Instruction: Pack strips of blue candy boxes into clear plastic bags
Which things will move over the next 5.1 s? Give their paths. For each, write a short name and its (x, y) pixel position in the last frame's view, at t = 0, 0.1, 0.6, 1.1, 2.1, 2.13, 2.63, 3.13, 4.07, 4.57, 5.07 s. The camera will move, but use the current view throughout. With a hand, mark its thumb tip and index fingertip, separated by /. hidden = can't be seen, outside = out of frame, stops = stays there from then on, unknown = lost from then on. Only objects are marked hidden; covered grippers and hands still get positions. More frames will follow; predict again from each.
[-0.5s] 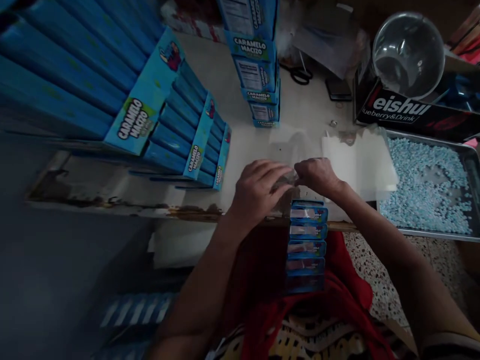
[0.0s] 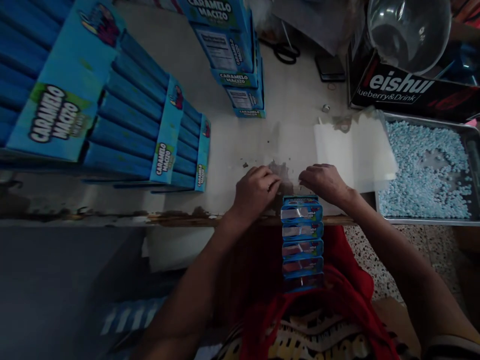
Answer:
strip of blue candy boxes: (302, 243) (302, 243) (302, 243) (302, 243) (302, 243) (302, 243) (302, 243) (304, 240) (309, 248) (317, 264) (318, 255)
clear plastic bag: (289, 160) (291, 159) (290, 159) (295, 158) (297, 150) (303, 147) (300, 153) (317, 161) (306, 171) (307, 197) (312, 195)
left hand: (278, 179)/(279, 182) (275, 185)/(277, 188) (278, 194)/(279, 201) (278, 206)/(283, 209) (280, 209)/(276, 208) (280, 206)/(274, 205) (284, 213)/(271, 203) (287, 230)/(285, 206) (306, 218)/(291, 178) (301, 245)/(304, 234) unknown
right hand: (304, 181)/(305, 182) (313, 183)/(310, 184) (324, 196)/(323, 200) (332, 206)/(324, 213) (332, 208)/(327, 206) (331, 207)/(326, 206) (329, 207)/(323, 210) (333, 211)/(333, 214) (320, 217)/(322, 175) (337, 251)/(323, 209) (335, 245)/(342, 236)

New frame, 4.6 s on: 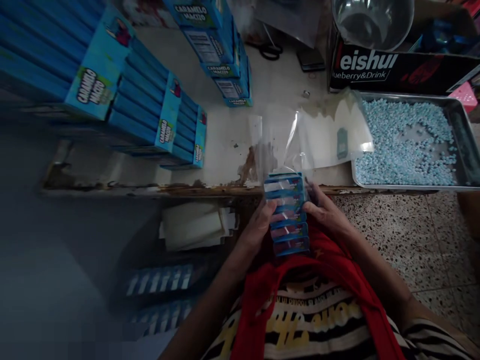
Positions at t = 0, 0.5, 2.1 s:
clear plastic bag: (282, 165) (286, 165) (279, 199)
right hand: (303, 202)/(299, 178) (311, 207)/(315, 198) (301, 254)/(301, 217)

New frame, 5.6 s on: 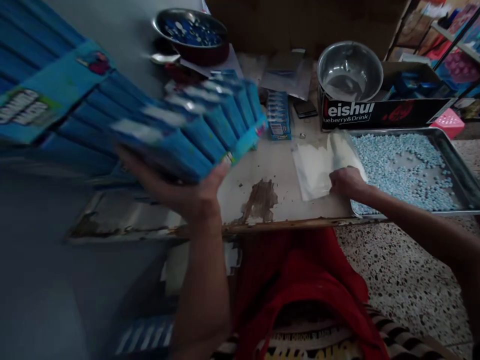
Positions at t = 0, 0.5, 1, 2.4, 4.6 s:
strip of blue candy boxes: (195, 130) (258, 231) (268, 248) (261, 240) (272, 252)
clear plastic bag: (319, 168) (311, 160) (267, 173) (252, 178) (271, 240)
left hand: (221, 164)/(115, 140) (245, 268)/(232, 236) (248, 293)/(266, 256) (241, 208)/(246, 208) (271, 297)/(261, 261)
right hand: (333, 190)/(335, 188) (309, 158)/(316, 160) (278, 183)/(282, 185) (285, 205)/(287, 209) (296, 291)/(296, 252)

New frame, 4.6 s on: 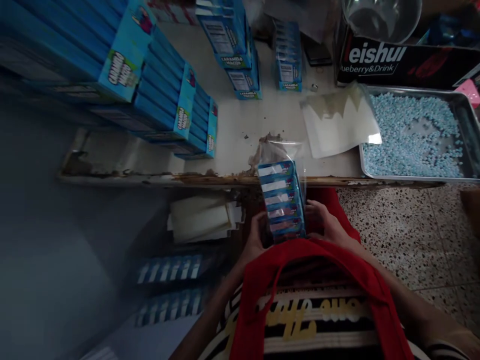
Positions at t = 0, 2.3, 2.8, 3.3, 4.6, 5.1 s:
strip of blue candy boxes: (283, 202) (278, 161) (289, 11) (288, 27) stops
strip of blue candy boxes: (227, 32) (227, 32) (227, 32) (227, 32) (273, 179) (268, 167)
clear plastic bag: (283, 190) (279, 165) (288, 1) (288, 24) stops
clear plastic bag: hidden hidden hidden hidden (317, 127) (279, 137)
left hand: (283, 239)/(271, 210) (243, 138)/(257, 142) unknown
right hand: (305, 236)/(307, 203) (296, 149)/(298, 141) outside (305, 67)/(306, 64) (293, 146)/(290, 147) (277, 135)/(279, 142)

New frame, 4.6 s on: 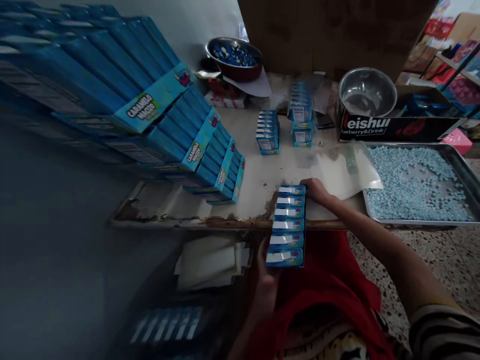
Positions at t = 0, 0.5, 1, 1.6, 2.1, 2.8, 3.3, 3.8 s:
strip of blue candy boxes: (287, 226) (285, 219) (285, 219) (285, 219) (285, 219) (285, 219) (287, 229) (306, 246)
clear plastic bag: (324, 175) (293, 186) (291, 179) (290, 174) (287, 174) (290, 171) (283, 188) (306, 242)
left hand: (275, 265)/(268, 239) (262, 226)/(261, 224) (276, 196)/(277, 202) (272, 206)/(272, 211) (270, 209)/(272, 207) (267, 218)/(268, 220) (275, 222)/(275, 219) (291, 288)/(290, 293)
right hand: (303, 191)/(301, 192) (291, 185)/(292, 189) (309, 202)/(312, 204) (311, 203)/(306, 204) (311, 216)/(308, 215) (308, 213)/(306, 215) (309, 221)/(302, 224) (337, 297)/(342, 299)

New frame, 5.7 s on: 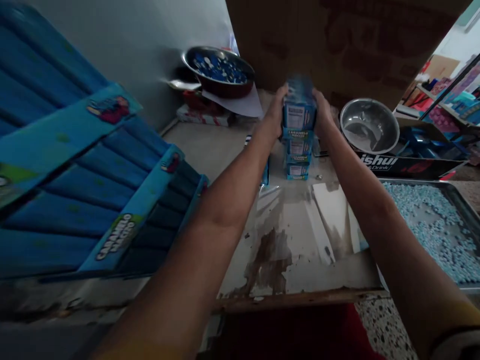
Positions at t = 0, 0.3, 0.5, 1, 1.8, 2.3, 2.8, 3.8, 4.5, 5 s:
strip of blue candy boxes: (265, 172) (265, 172) (265, 172) (265, 172) (260, 186) (302, 298) (301, 332) stops
clear plastic bag: (276, 220) (276, 220) (276, 220) (281, 228) (370, 231) (321, 224) (305, 200) (293, 238) (292, 250) (301, 249)
left hand: (283, 77)/(302, 100) (260, 164)/(258, 163) (255, 206)/(245, 203) (266, 184)/(260, 188) (267, 209)/(220, 176) outside/(255, 311) outside/(294, 342) (280, 259)/(282, 260) (269, 291)/(276, 302) (266, 298)/(274, 309)
right hand: (308, 84)/(298, 87) (318, 179)/(320, 170) (339, 263)/(325, 242) unknown

